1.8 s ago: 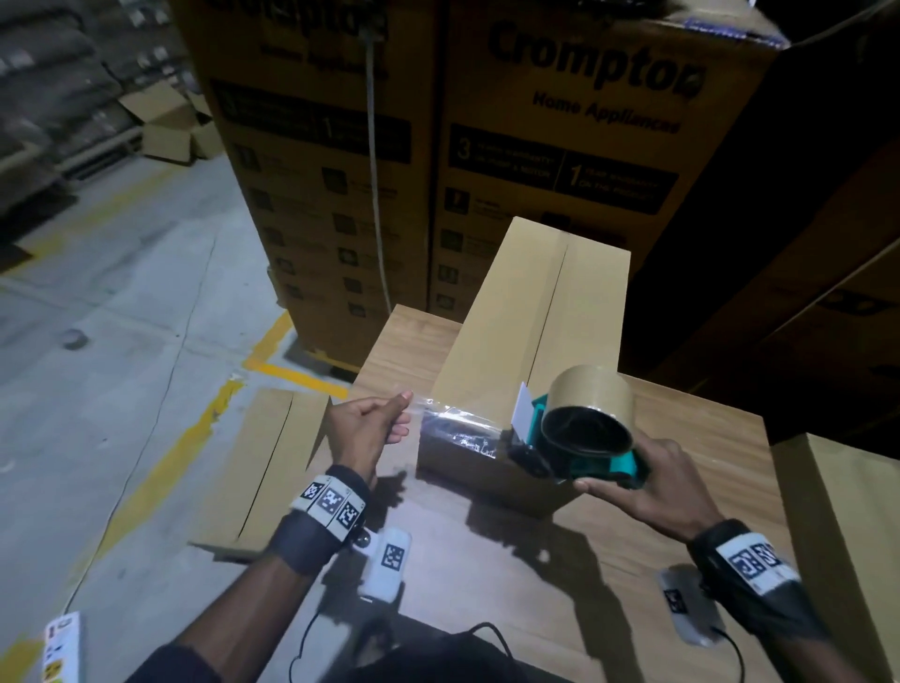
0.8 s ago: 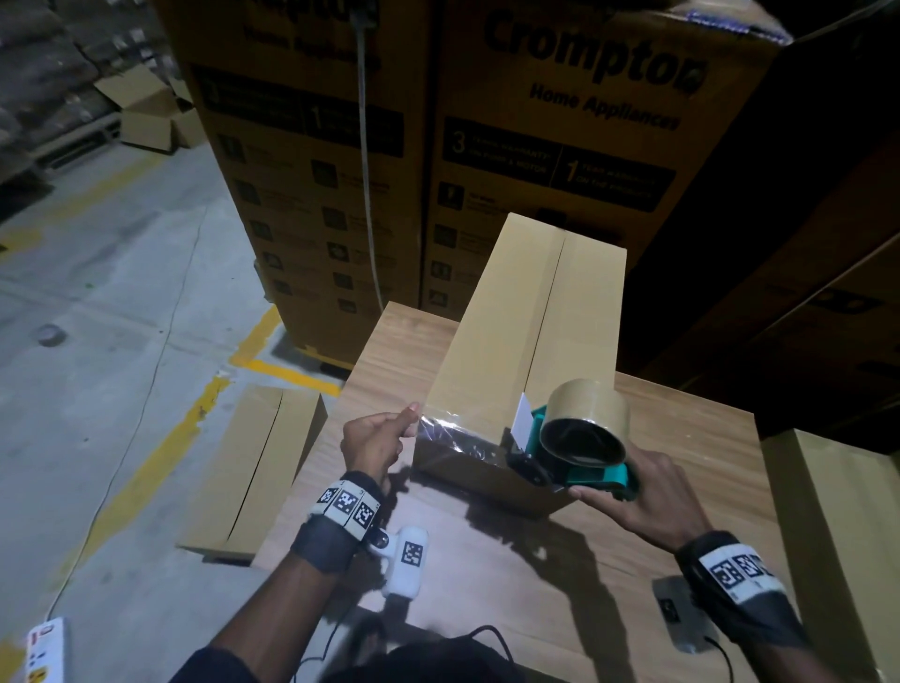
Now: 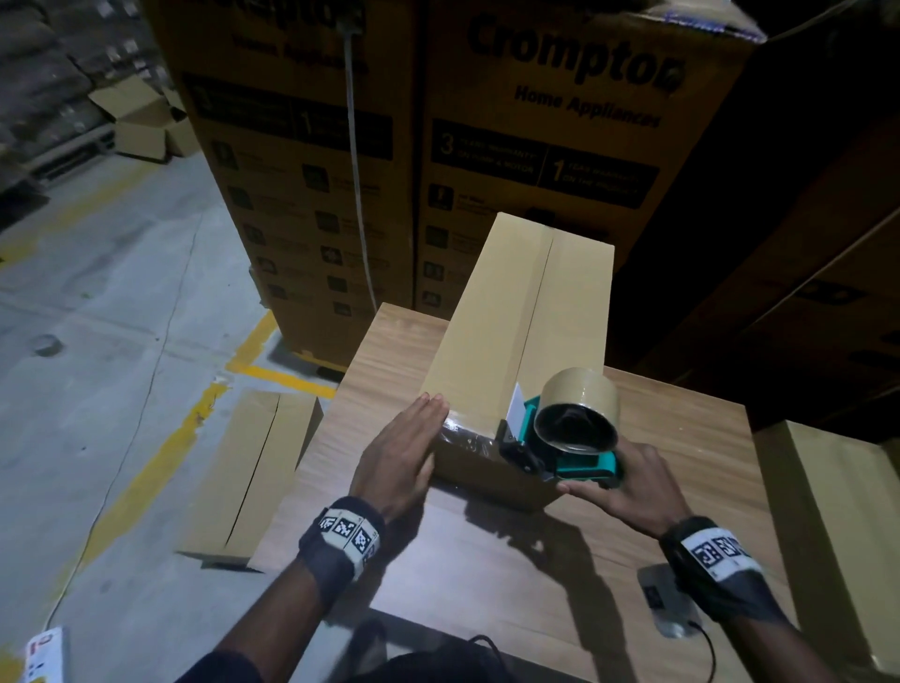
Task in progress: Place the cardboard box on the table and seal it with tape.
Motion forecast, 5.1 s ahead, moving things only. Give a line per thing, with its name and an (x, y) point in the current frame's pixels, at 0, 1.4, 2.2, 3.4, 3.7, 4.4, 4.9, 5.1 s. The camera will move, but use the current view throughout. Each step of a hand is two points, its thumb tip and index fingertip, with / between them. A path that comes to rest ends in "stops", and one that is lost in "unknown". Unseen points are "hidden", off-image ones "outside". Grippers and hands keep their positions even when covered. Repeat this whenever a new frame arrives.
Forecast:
teal tape dispenser with tape roll: (565, 437) (655, 475) (698, 481) (650, 511) (663, 557) (626, 560) (636, 556) (636, 556)
left hand: (425, 459)/(440, 404) (511, 483)/(524, 436) (518, 493)/(568, 451) (515, 505)/(569, 453) (515, 515)/(571, 457) (432, 436)/(426, 394) (426, 427)/(416, 398) (401, 419)/(415, 393)
right hand: (566, 490)/(576, 438) (651, 525)/(658, 482) (686, 535)/(688, 485) (636, 568)/(649, 501) (631, 584)/(651, 570) (611, 559)/(639, 565) (610, 472)/(596, 462) (613, 469)/(594, 469)

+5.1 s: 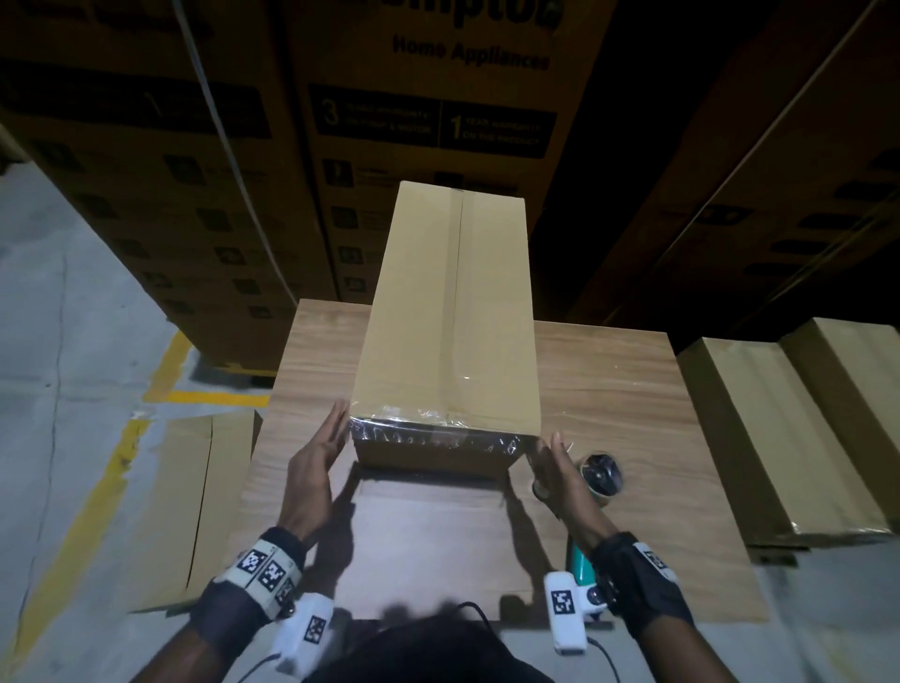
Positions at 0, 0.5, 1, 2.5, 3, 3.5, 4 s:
long plain cardboard box: (451, 325) (451, 325) (451, 325) (451, 325) (451, 325) (451, 325) (386, 340)
left hand: (332, 430)/(344, 398) (349, 438)/(359, 414) (366, 434)/(344, 415) (438, 426)/(438, 418) (400, 426)/(381, 411) (366, 431)/(361, 401) (507, 491)/(502, 471)
right hand: (556, 430)/(541, 429) (552, 450)/(515, 403) (509, 450)/(515, 407) (445, 427)/(455, 414) (492, 443)/(516, 427) (517, 444)/(525, 431) (572, 361)/(556, 353)

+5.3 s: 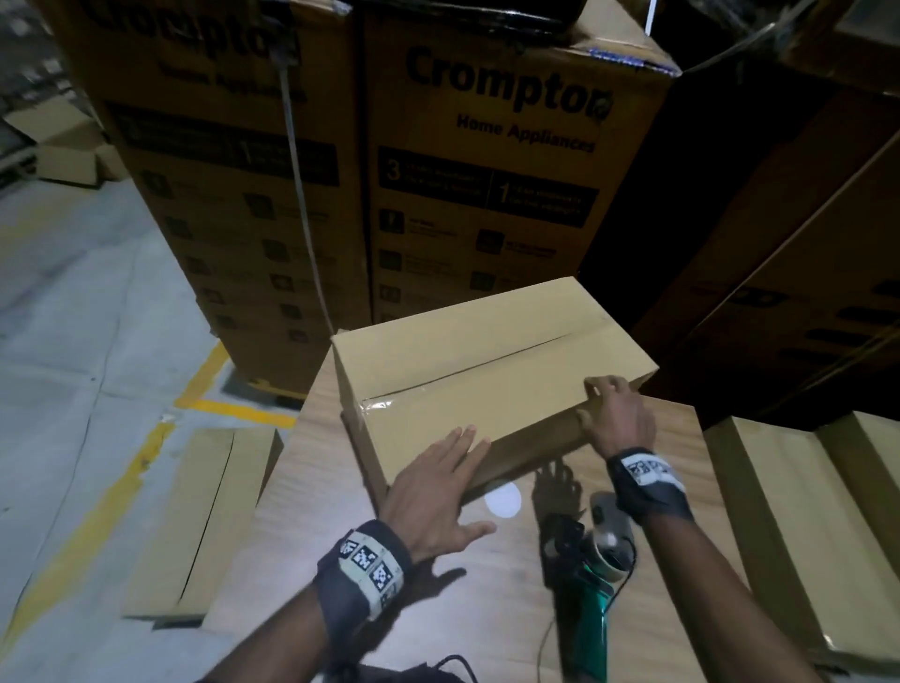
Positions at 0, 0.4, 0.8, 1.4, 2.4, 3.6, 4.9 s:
long plain cardboard box: (485, 383) (485, 391) (522, 380) (537, 379) stops
teal tape dispenser with tape roll: (591, 570) (591, 570) (591, 570) (596, 576) (691, 544) (539, 466) (510, 439)
left hand: (500, 525)/(487, 436) (381, 471)/(364, 397) (511, 522)/(461, 443) (437, 496)/(443, 480) (502, 459)/(517, 460) (434, 438)/(429, 439) (453, 414)/(465, 435)
right hand: (585, 414)/(593, 389) (461, 495)/(495, 425) (530, 438)/(583, 406) (578, 602)/(627, 573) (679, 568)/(685, 540) (540, 541)/(545, 501) (514, 514)/(518, 482)

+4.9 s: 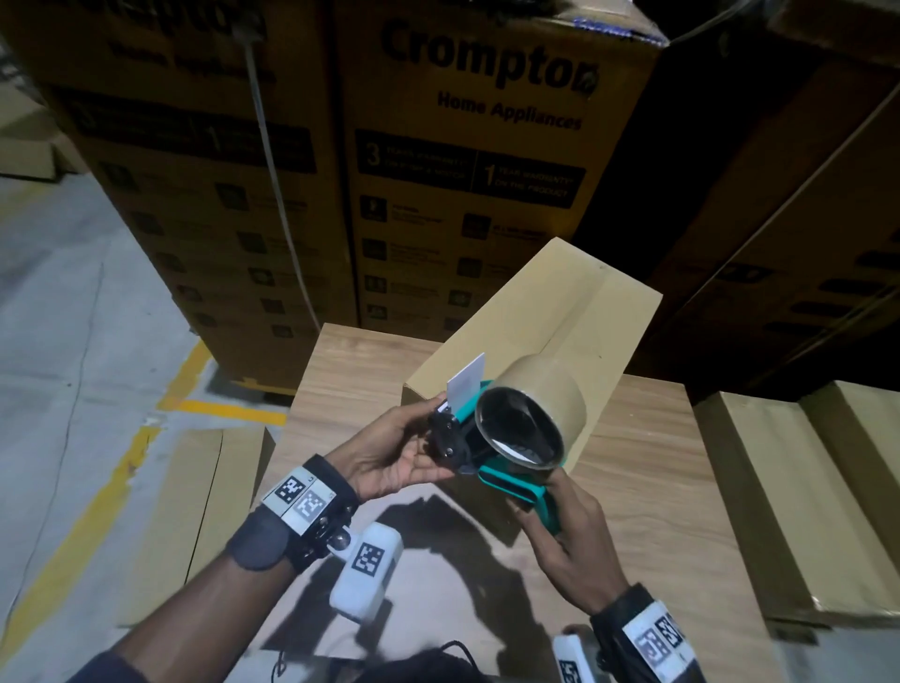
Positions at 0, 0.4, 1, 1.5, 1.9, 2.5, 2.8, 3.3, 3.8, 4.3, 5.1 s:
teal tape dispenser with tape roll: (510, 434) (504, 436) (502, 432) (501, 432) (502, 428) (507, 414) (514, 418) (507, 417) (502, 419) (502, 417) (514, 431)
left hand: (450, 409)/(462, 429) (450, 456)/(454, 455) (441, 418)/(455, 434) (438, 457)/(442, 451) (428, 430)/(438, 439) (403, 389)/(409, 392) (396, 367)/(397, 369) (393, 368)/(394, 367) (400, 387)/(396, 395) (415, 425)/(401, 363) (402, 420)/(438, 392)
right hand: (516, 508)/(519, 475) (517, 508)/(517, 473) (510, 504)/(509, 468) (508, 505)/(507, 468) (505, 504)/(506, 463) (525, 483)/(522, 456) (532, 482)/(529, 456) (532, 482)/(525, 452) (531, 479)/(520, 450) (531, 481)/(522, 449) (548, 496)/(534, 464)

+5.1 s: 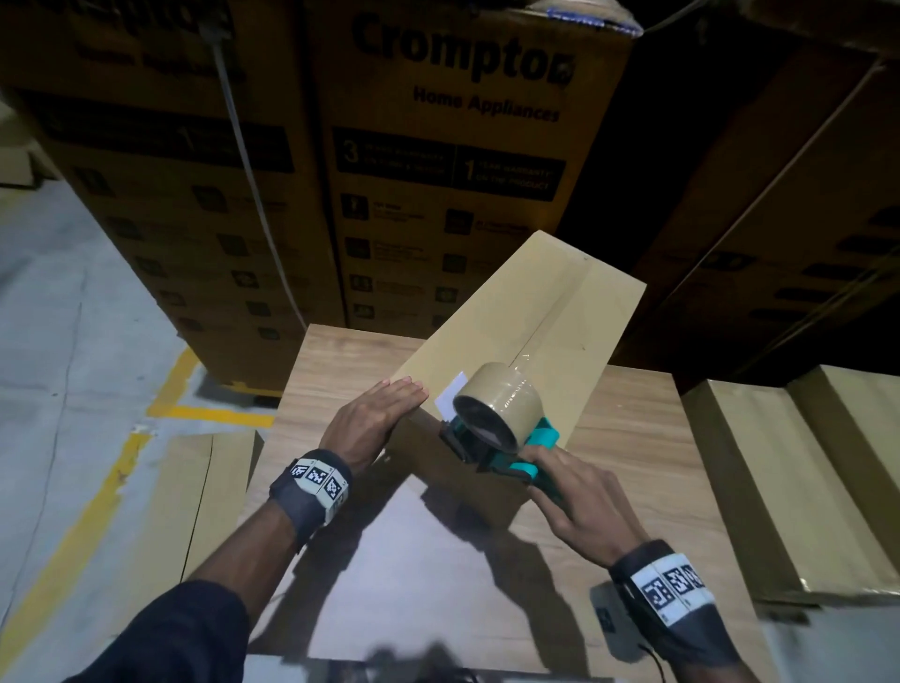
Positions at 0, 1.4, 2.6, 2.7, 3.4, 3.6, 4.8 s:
long plain cardboard box: (517, 360) (517, 360) (517, 360) (517, 360) (572, 380) (579, 376) (579, 376)
teal tape dispenser with tape roll: (496, 427) (566, 473) (581, 534) (574, 537) (636, 581) (622, 586) (617, 593)
left hand: (386, 419)/(421, 390) (473, 496)/(505, 469) (471, 472)/(510, 456) (460, 475)/(508, 455) (595, 512)/(631, 465) (564, 481)/(586, 443) (480, 449)/(481, 429)
right hand: (531, 491)/(516, 459) (600, 543)/(588, 506) (600, 595)/(587, 556) (596, 605)/(581, 572) (614, 580)/(623, 584) (594, 595)/(610, 597) (624, 513)/(640, 474)

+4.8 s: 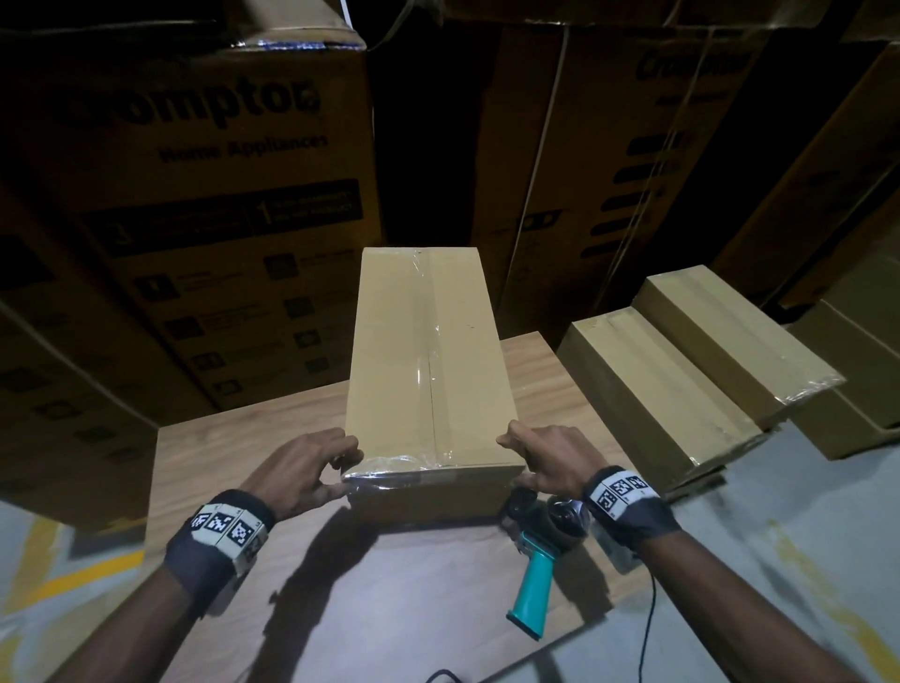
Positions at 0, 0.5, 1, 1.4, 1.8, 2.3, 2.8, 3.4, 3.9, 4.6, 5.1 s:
long plain cardboard box: (427, 380) (427, 380) (427, 380) (427, 380) (427, 380) (427, 380) (427, 380) (398, 387) (368, 454) (372, 446) (364, 406)
left hand: (356, 491)/(346, 473) (360, 484)/(350, 472) (421, 487)/(427, 469) (431, 475)/(433, 467) (438, 464)/(435, 458) (425, 482)/(406, 462) (368, 493)/(346, 470) (337, 594)/(312, 577) (321, 662)/(290, 647) (322, 482)/(292, 492) (297, 483)/(280, 460)
right hand: (515, 484)/(515, 443) (501, 480)/(507, 449) (459, 470)/(461, 459) (442, 468)/(449, 462) (442, 469)/(456, 462) (462, 482)/(475, 455) (503, 486)/(514, 453) (514, 536)/(500, 521) (487, 607)/(492, 564) (413, 470)/(461, 461) (436, 465)/(448, 445)

